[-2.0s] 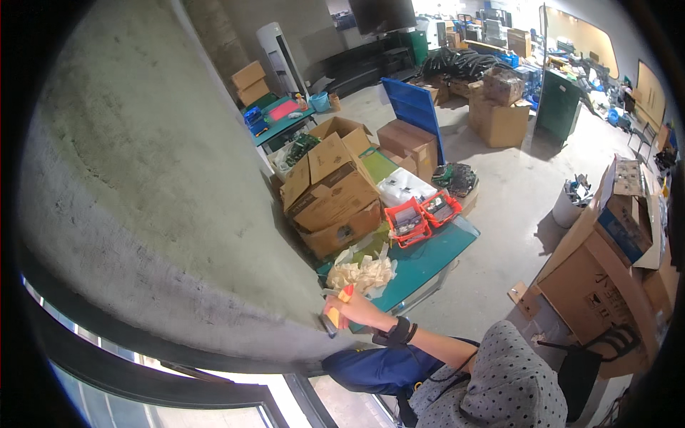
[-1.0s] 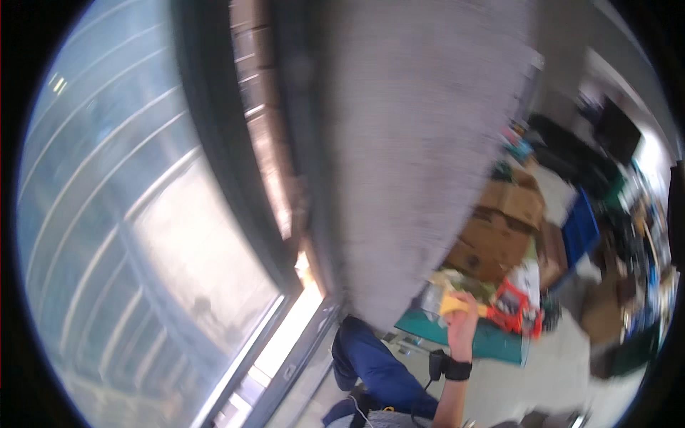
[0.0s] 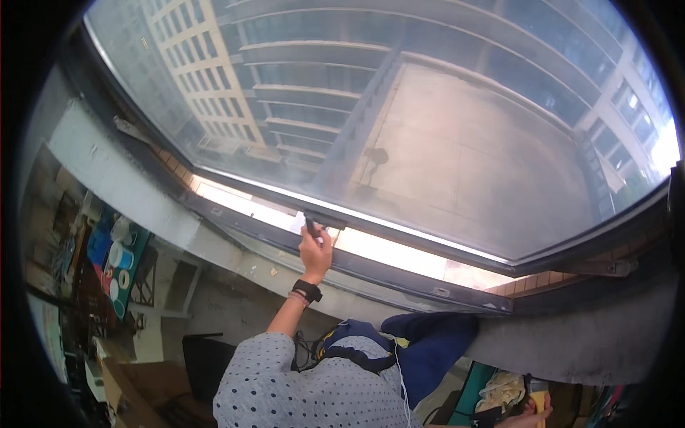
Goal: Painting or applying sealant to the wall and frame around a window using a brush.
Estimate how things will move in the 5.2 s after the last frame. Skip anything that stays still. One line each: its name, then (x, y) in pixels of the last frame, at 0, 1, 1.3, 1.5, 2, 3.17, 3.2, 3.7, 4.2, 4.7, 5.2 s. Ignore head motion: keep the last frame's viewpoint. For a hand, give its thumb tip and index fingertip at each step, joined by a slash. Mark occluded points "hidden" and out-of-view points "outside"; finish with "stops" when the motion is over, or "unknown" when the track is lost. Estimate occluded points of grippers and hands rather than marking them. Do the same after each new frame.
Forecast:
yellow paintbrush with red tip: (538, 400) (525, 403) (522, 403) (530, 391) (531, 376) (514, 296) (514, 297) (524, 299) (507, 299) (513, 301) (516, 288)
hinged glass window with black handle: (369, 123) (358, 130) (364, 140) (384, 147) (387, 165) (407, 156) (408, 155) (425, 164) (428, 170) (433, 173) (434, 178)
left hand: (324, 230)/(318, 226) (327, 230)/(321, 228) (321, 227)/(316, 224) (320, 227)/(315, 223) (313, 228)/(310, 223) (312, 229)/(305, 222) (312, 229)/(305, 223) (307, 228)/(305, 228) stops
right hand: (543, 405)/(544, 394) (542, 388)/(542, 380) (531, 407)/(530, 399) (541, 396)/(538, 387) (545, 389)/(543, 376) (518, 291)/(516, 296) (518, 291)/(516, 296) (528, 291)/(526, 296) (513, 291)/(510, 295) (519, 293)/(519, 299) (526, 284)/(523, 287)

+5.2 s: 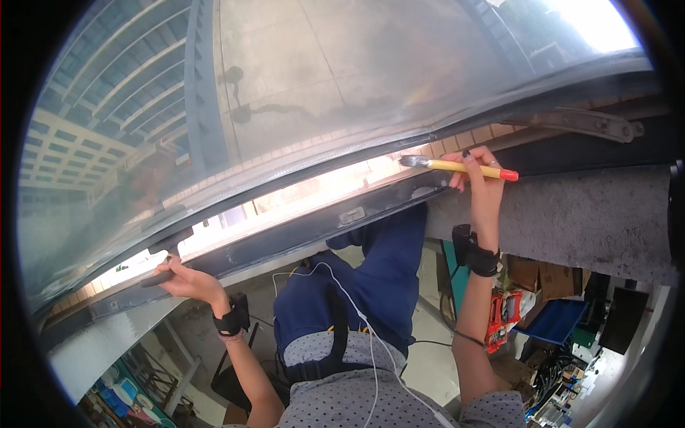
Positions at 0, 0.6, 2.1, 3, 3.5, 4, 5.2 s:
yellow paintbrush with red tip: (454, 167) (397, 206) (367, 259) (375, 252) (355, 246) (292, 250) (296, 236)
hinged glass window with black handle: (227, 102) (229, 101) (215, 95) (180, 112) (172, 123) (170, 125) (168, 120)
left hand: (169, 260)/(169, 264) (170, 258)/(172, 265) (172, 259)/(171, 260) (183, 253)/(179, 255) stops
right hand: (465, 156)/(462, 161) (401, 193)/(403, 202) (369, 262)/(364, 260) (385, 248)/(374, 251) (348, 241)/(350, 232) (265, 254)/(283, 247) (287, 239)/(297, 243)

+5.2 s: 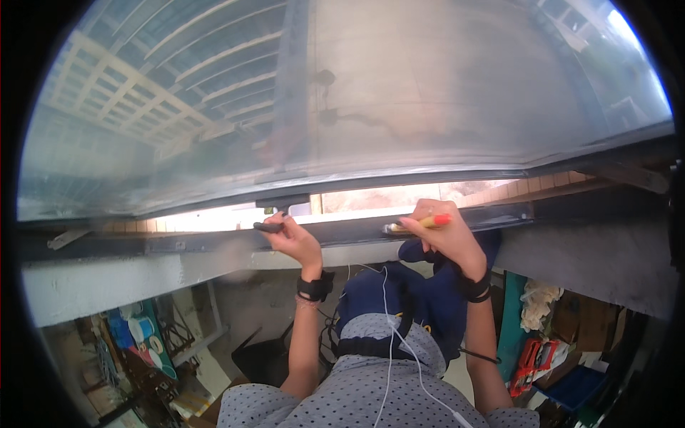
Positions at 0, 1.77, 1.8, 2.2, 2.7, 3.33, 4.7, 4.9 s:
yellow paintbrush with red tip: (414, 225) (630, 317) (623, 315) (588, 311) hidden (638, 334) (628, 346) (607, 322)
hinged glass window with black handle: (310, 96) (367, 52) (363, 52) (364, 55) (378, 37) (392, 25) (339, 64) (335, 57)
left hand: (286, 215)/(280, 214) (274, 213)/(267, 212) (273, 213)/(267, 212) (272, 215)/(266, 215) (271, 210)/(264, 205) (282, 224)/(271, 217) (262, 233)/(271, 234) (263, 231)/(274, 234)
right hand: (408, 225)/(412, 231) (634, 305)/(643, 302) (623, 307)/(632, 303) (580, 306)/(589, 301) unknown

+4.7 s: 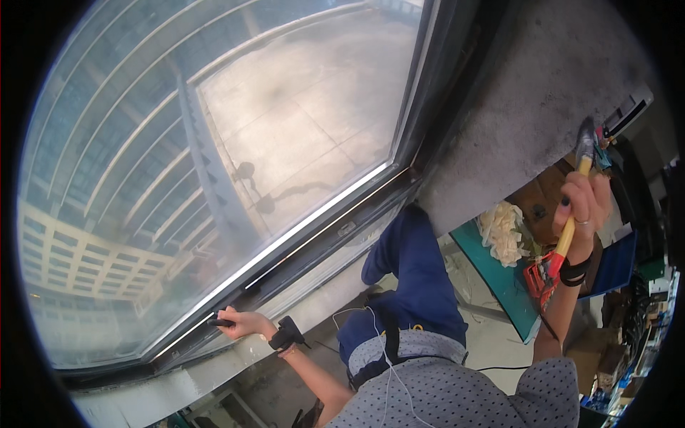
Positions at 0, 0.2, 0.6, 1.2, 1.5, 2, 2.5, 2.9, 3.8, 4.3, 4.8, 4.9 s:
yellow paintbrush with red tip: (577, 193) (535, 198) (512, 226) (519, 209) (525, 211) (536, 201) (531, 197) (474, 214) (567, 212) (525, 234) (535, 233) (539, 234)
hinged glass window with black handle: (214, 166) (209, 162) (207, 159) (198, 178) (200, 182) (194, 191) (193, 191) (197, 178) (197, 178) (197, 178) (191, 161) (193, 152)
left hand: (217, 315)/(225, 313) (218, 313)/(228, 313) (220, 315)/(225, 314) (226, 309)/(228, 312) (227, 310)/(224, 312) (232, 308)/(228, 316) (236, 317)/(220, 324) (348, 280)/(349, 276) (335, 307)/(333, 302) (271, 318)/(270, 317) (218, 271)/(225, 280) (219, 274)/(227, 283)
right hand: (561, 193)/(567, 185) (513, 205)/(531, 203) (491, 221)/(513, 222) (508, 204)/(517, 203) (518, 202)/(523, 203) (539, 197)/(535, 188) (517, 211)/(513, 201) (468, 211)/(471, 210) (574, 236)/(592, 224) (538, 238)/(539, 228) (554, 238)/(551, 227) (559, 239)/(555, 227)

